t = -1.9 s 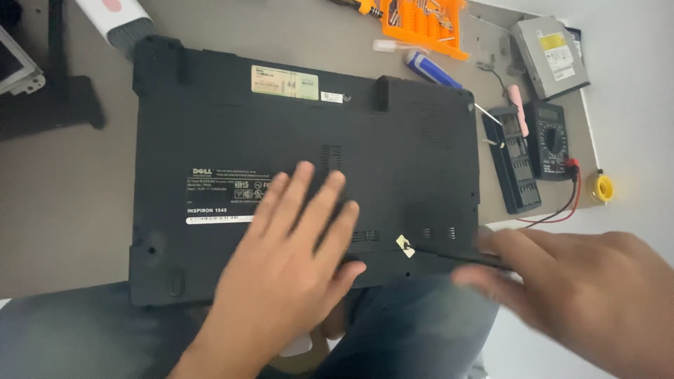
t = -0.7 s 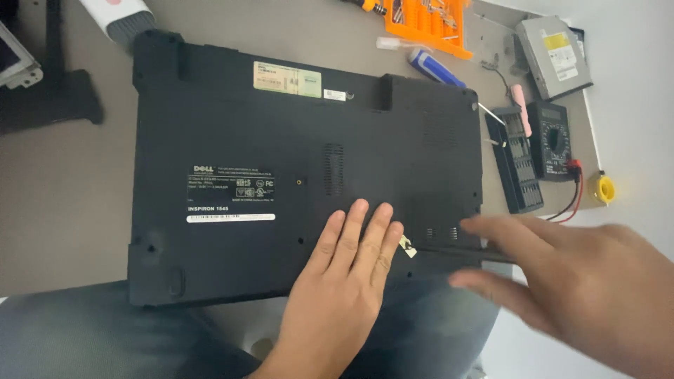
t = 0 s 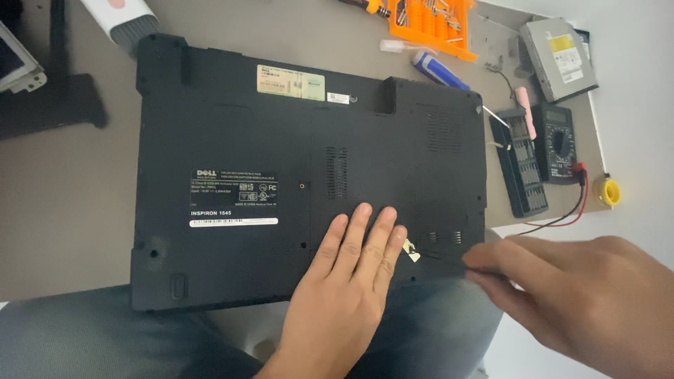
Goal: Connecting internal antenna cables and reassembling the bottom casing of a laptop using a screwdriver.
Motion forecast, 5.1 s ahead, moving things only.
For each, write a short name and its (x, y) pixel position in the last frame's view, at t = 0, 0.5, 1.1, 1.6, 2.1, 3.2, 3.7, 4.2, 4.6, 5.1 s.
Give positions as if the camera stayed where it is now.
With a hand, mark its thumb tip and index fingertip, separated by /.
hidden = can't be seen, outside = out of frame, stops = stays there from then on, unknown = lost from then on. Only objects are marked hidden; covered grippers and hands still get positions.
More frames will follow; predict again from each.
slim grey precision screwdriver: (458, 265) (465, 266) (454, 259) (466, 269) (490, 262) (618, 51) (663, 59) (566, 168) (481, 197) (492, 211)
left hand: (384, 273)/(404, 229) (386, 273)/(406, 229) (391, 274)/(410, 229) (408, 278)/(420, 236) (407, 270)/(423, 236) (402, 257)/(414, 232) (406, 259)/(420, 232) (393, 306)/(426, 234) (408, 282)/(426, 230) (410, 269)/(425, 221)
right hand: (478, 292)/(479, 260) (484, 290)/(492, 271) (474, 281)/(489, 270) (475, 285)/(497, 280) (482, 268)/(526, 276) (614, 49)/(607, 66) (671, 54)/(655, 70) (566, 181)/(557, 172) (491, 193)/(474, 201) (505, 207)/(490, 215)

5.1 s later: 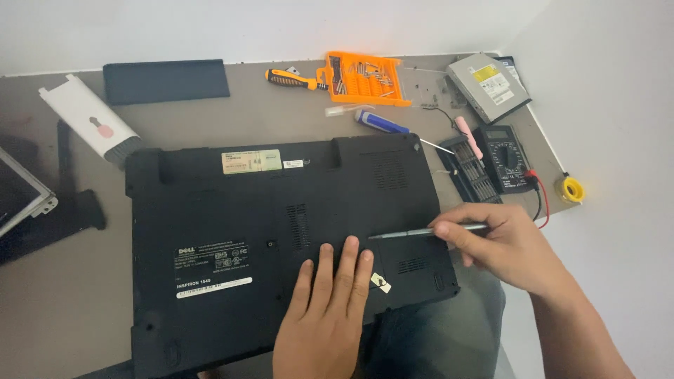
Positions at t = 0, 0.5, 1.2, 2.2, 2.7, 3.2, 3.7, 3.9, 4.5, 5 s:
slim grey precision screwdriver: (430, 232) (434, 232) (440, 268) (436, 272) (438, 263) (411, 145) (397, 148) (395, 143) (378, 132) (387, 125)
left hand: (366, 296)/(369, 252) (390, 323)/(368, 257) (365, 294)/(372, 292) (358, 294)/(363, 294) (366, 300)/(357, 269) (388, 317)/(355, 237) (378, 305)/(353, 237) (377, 304)/(353, 237) (375, 223)/(347, 179) (358, 201)/(342, 156)
right hand: (436, 227)/(431, 235) (441, 224)/(437, 237) (458, 258)/(441, 262) (448, 283)/(436, 267) (448, 271)/(437, 255) (415, 150)/(417, 142) (398, 157)/(399, 145) (393, 156)/(396, 141) (384, 142)/(379, 136) (389, 137)/(388, 133)

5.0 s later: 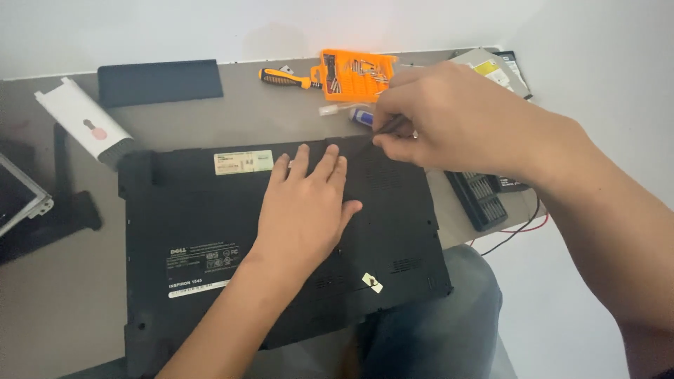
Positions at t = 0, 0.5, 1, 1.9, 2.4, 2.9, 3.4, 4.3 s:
slim grey precision screwdriver: (384, 130) (377, 131) (378, 133) (356, 153) (353, 151) (374, 133) (349, 152) (353, 146)
left hand: (357, 203)/(341, 159) (359, 204)/(342, 159) (358, 203)/(342, 160) (334, 187)/(339, 161) stops
right hand: (387, 142)/(386, 137) (374, 143)/(387, 135) (381, 142)/(377, 136) (363, 142)/(400, 126) (362, 140)/(390, 133) (370, 158)/(373, 117) (350, 141)/(390, 131) (353, 137)/(383, 145)

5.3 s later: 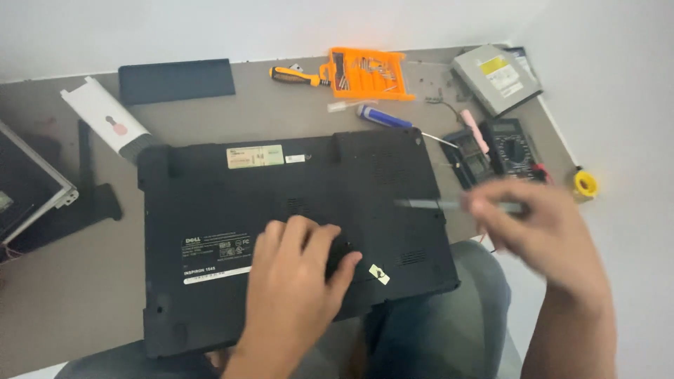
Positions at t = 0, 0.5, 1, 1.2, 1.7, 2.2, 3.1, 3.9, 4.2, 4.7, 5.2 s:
slim grey precision screwdriver: (459, 205) (441, 248) (443, 248) (444, 248) (450, 238) (488, 129) (447, 118) (434, 109) (430, 109) (429, 112) (431, 114)
left hand: (352, 252)/(334, 230) (385, 252)/(384, 247) (381, 249)/(384, 248) (383, 249)/(385, 250) (392, 247)/(392, 226) (446, 233)/(406, 158) (442, 218)/(397, 156) (436, 215)/(395, 157) (436, 214)/(394, 158) (437, 215)/(394, 157) (395, 300)/(359, 220)
right hand: (468, 203)/(464, 210) (458, 250)/(448, 243) (452, 248)/(443, 245) (454, 252)/(444, 242) (455, 245)/(451, 233) (486, 135)/(483, 131) (444, 122)/(446, 124) (428, 113)/(438, 113) (419, 112)/(441, 113) (420, 106)/(458, 117) (424, 109)/(447, 119)

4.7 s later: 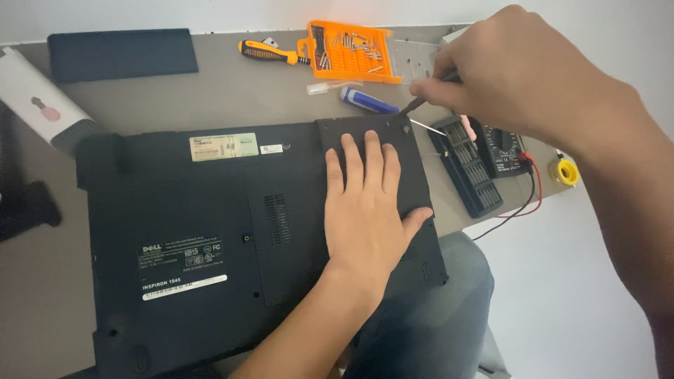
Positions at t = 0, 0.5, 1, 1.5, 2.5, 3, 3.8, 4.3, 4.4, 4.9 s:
slim grey precision screwdriver: (427, 95) (429, 98) (425, 101) (429, 94) (425, 94) (422, 94) (417, 99) (416, 105) stops
left hand: (431, 210)/(386, 146) (388, 302)/(349, 218) (352, 310)/(313, 243) stops
right hand: (418, 88)/(459, 101) (422, 92)/(447, 104) (421, 103)/(430, 99) (431, 105)/(429, 98) (427, 107)/(425, 102) (416, 104)/(430, 100) (408, 93)/(409, 74) (419, 101)/(399, 64) (408, 92)/(401, 64) (406, 102)/(401, 57)

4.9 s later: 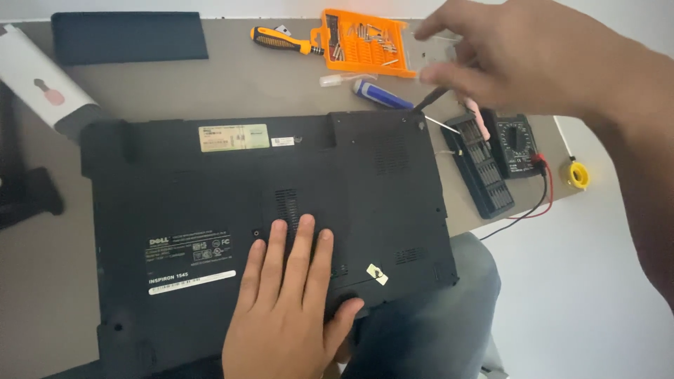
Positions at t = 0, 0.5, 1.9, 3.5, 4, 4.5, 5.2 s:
black Dell laptop: (271, 227) (271, 227) (271, 227) (271, 227) (276, 243) (487, 154) (185, 198)
slim grey precision screwdriver: (438, 93) (455, 85) (445, 116) hidden (526, 144) (509, 154) (457, 183)
left hand: (364, 300)/(329, 232) (367, 300)/(330, 232) (367, 346)/(326, 254) (329, 295)/(341, 253) (329, 313)/(335, 261) (365, 237)/(399, 189) outside
right hand: (432, 88)/(428, 40) (440, 93)/(424, 38) (448, 118)/(469, 125) (425, 112)/(478, 95) (523, 170)/(524, 186) (455, 329)/(460, 362) (458, 197)/(442, 177)

